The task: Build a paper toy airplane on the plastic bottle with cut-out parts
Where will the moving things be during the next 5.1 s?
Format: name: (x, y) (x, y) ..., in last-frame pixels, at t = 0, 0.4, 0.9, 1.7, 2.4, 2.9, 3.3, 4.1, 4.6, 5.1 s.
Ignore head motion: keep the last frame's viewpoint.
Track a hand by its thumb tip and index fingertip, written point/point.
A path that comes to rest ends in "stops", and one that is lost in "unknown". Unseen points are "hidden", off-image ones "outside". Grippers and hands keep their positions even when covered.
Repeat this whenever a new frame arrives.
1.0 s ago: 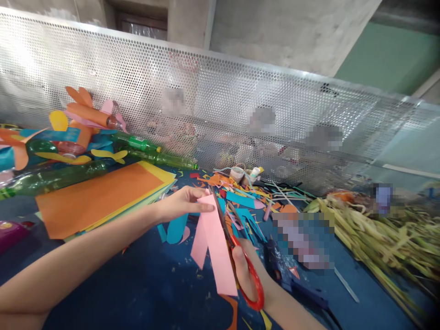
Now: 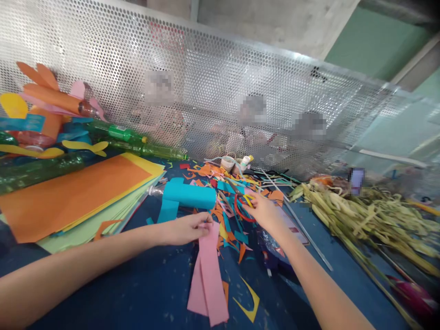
pink paper strip: (212, 273) (190, 267) (164, 250) stops
pink paper strip: (199, 280) (207, 267) (204, 266) (204, 257) (205, 258) (222, 265) (215, 278) (217, 274) stops
beige pen: hidden hidden hidden (240, 201) (238, 211) (230, 214) (227, 223) (225, 233) stops
left hand: (211, 234)/(212, 233) (188, 224)/(195, 225) (202, 270)/(205, 262) (209, 313)/(215, 277) (199, 283)/(213, 274) (214, 312)/(223, 261) (210, 312)/(219, 268) (207, 306)/(216, 264) stops
right hand: (245, 205)/(245, 197) (232, 208)/(227, 207) (234, 210)/(228, 201) (246, 190)/(251, 194) (237, 195)/(241, 202) (222, 209)/(225, 212) (219, 215)/(218, 221) (216, 226)/(224, 235) stops

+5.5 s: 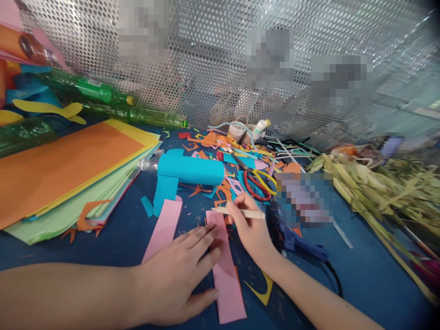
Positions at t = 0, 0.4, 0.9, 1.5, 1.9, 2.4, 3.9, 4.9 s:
beige pen: (240, 213) (238, 216) (256, 183) hidden hidden hidden hidden hidden
pink pen: hidden hidden hidden hidden hidden (226, 188) (241, 246) (246, 221)
left hand: (213, 294)/(225, 249) (214, 290)/(224, 244) (214, 301)/(232, 250) (214, 297)/(232, 251) (213, 296)/(231, 251) (208, 249)/(215, 214) (225, 258)/(223, 269) (197, 253)/(223, 242)
right hand: (231, 203)/(235, 213) (230, 206)/(227, 209) (249, 186)/(246, 178) (263, 163)/(267, 159) (266, 156)/(273, 148) (243, 186)/(235, 186) (217, 251)/(229, 248) (234, 207)/(240, 214)

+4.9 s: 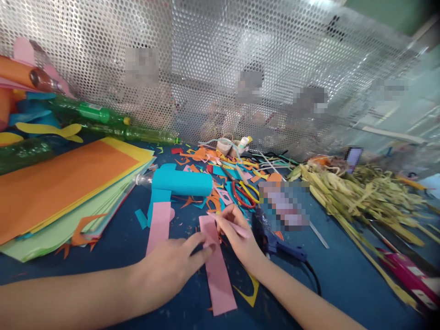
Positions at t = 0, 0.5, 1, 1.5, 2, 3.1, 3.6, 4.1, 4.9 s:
pink paper strip: (217, 264) (217, 264) (217, 264) (217, 264) (217, 264) (216, 265) (200, 245) (210, 264) (209, 264)
pink pen: (230, 225) (226, 226) (225, 228) (228, 224) (234, 226) (238, 223) (249, 225) (225, 232) (221, 229)
left hand: (188, 259)/(212, 248) (184, 271)/(210, 249) (186, 270)/(208, 250) (188, 267)/(208, 249) (189, 268)/(208, 250) (198, 259)/(210, 250) (204, 244)/(184, 253) (199, 261)/(206, 252) (200, 269)/(206, 251)
right hand: (220, 214)/(226, 220) (213, 218)/(223, 227) (213, 220)/(222, 229) (216, 216)/(226, 225) (222, 218)/(232, 226) (228, 210)/(227, 218) (234, 209)/(229, 210) (211, 224)/(213, 221) (211, 222)/(217, 230)

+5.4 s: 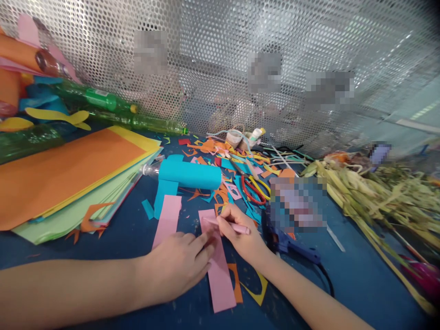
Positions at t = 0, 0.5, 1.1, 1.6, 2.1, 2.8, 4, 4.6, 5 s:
red and yellow scissors: (247, 179) (247, 179) (247, 179) (247, 179) (247, 179) (247, 179) (247, 179) (247, 180) (256, 169)
pink paper strip: (217, 260) (217, 260) (217, 260) (217, 260) (217, 260) (217, 260) (217, 260) (214, 261) (216, 205)
pink pen: (229, 225) (235, 223) (237, 227) (247, 216) (236, 231) (229, 223) (234, 190) (228, 192) hidden
left hand: (207, 264)/(213, 245) (207, 264)/(213, 246) (207, 264)/(213, 244) (206, 256)/(215, 244) (197, 223)/(205, 216) (201, 226)/(208, 226) (207, 233)/(205, 209) (203, 231)/(212, 219) (221, 191)/(220, 170)
right hand: (219, 216)/(225, 226) (224, 213)/(231, 224) (227, 217)/(236, 227) (241, 206)/(243, 217) (233, 217)/(237, 231) (234, 209)/(229, 223) (239, 201)/(235, 192) (250, 188)/(253, 187) (245, 172)/(241, 186)

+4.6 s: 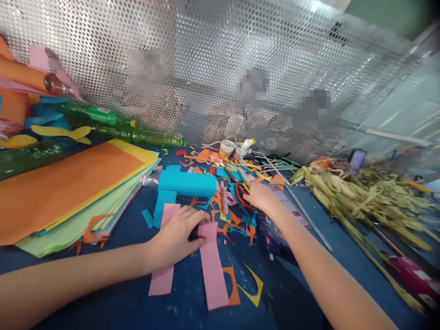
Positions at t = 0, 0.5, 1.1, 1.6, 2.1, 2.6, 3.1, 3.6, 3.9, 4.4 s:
red and yellow scissors: (241, 187) (247, 177) (234, 188) (229, 191) (229, 191) (227, 192) (226, 192) (227, 190) (229, 189) (232, 191)
pink paper strip: (212, 264) (213, 210) (207, 192) (201, 193) (199, 191) (204, 197) (209, 198) (203, 194) (198, 188) (193, 182)
left hand: (202, 236)/(210, 225) (216, 198)/(215, 179) (214, 170)/(215, 164) (214, 167)/(215, 166) (213, 167)/(215, 166) (215, 169)/(215, 167) (214, 170)/(215, 168) (213, 169)/(214, 169) (211, 166)/(213, 168) (209, 164)/(208, 169)
right hand: (244, 194)/(247, 193) (238, 180)/(235, 193) (227, 192)/(227, 207) (223, 198)/(217, 205) (222, 199)/(220, 205) (222, 197)/(228, 211) (220, 198)/(227, 213) (221, 199)/(229, 213) (222, 198)/(230, 213) (224, 198)/(231, 209)

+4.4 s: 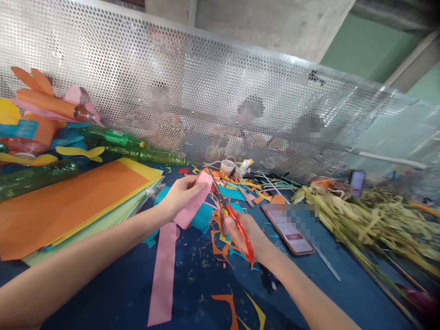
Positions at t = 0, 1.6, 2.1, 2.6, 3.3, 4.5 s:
red and yellow scissors: (228, 211) (227, 221) (227, 219) (228, 218) (228, 218) (228, 214)
pink paper strip: (194, 201) (178, 172) (180, 180) (180, 183) (180, 182) (184, 170)
left hand: (208, 184)/(208, 189) (203, 177)/(204, 188) (208, 185)/(207, 196) (211, 188)/(209, 200) (211, 188)/(209, 200) (209, 183)/(210, 186)
right hand: (221, 217)/(229, 229) (230, 234)/(221, 241) (223, 233)/(216, 237) (226, 230)/(217, 237) (225, 229)/(217, 236) (226, 220)/(231, 236)

